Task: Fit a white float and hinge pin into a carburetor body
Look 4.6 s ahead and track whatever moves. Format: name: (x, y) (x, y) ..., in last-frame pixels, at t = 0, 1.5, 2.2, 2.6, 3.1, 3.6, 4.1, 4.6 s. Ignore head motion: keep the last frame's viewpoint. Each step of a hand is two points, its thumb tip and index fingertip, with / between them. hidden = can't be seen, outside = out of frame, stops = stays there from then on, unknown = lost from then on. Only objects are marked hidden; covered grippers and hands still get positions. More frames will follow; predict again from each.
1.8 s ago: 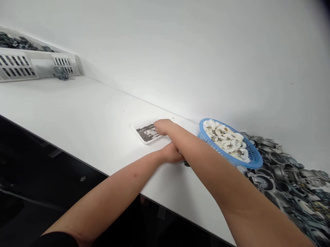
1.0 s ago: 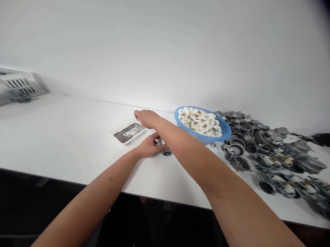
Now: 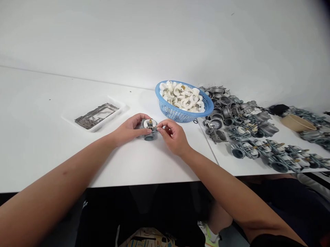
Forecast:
thin metal hinge pin: (155, 128) (159, 131) (159, 132) (160, 133) stops
left hand: (153, 129)/(152, 121) (154, 131)/(154, 123) (155, 133)/(155, 124) (155, 134)/(155, 124) stops
right hand: (159, 127)/(157, 128) (161, 132)/(166, 132) (161, 133)/(167, 134) (161, 134)/(168, 134) (161, 136)/(166, 134) (160, 136)/(166, 135) (161, 135)/(166, 134) (161, 136)/(166, 137)

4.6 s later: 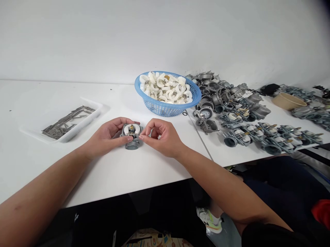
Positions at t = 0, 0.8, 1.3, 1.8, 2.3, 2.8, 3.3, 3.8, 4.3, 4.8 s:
right hand: (141, 137)/(148, 137) (140, 137)/(145, 138) (143, 137)/(143, 142) (142, 137)/(145, 137) (141, 138)/(146, 139) (142, 138)/(143, 140) (143, 137)/(141, 142) (133, 143)/(141, 129) (131, 153)/(137, 119) (132, 151)/(138, 119)

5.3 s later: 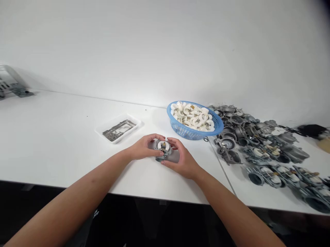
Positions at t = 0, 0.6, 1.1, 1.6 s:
grey metal carburetor body with white float: (163, 150) (163, 148) (162, 146) (158, 143)
left hand: (164, 154)/(166, 142) (164, 151)/(165, 140) (164, 159)/(166, 137) (159, 153)/(162, 135)
right hand: (163, 162)/(168, 139) (164, 158)/(168, 138) (163, 157)/(171, 133) (165, 157)/(187, 129)

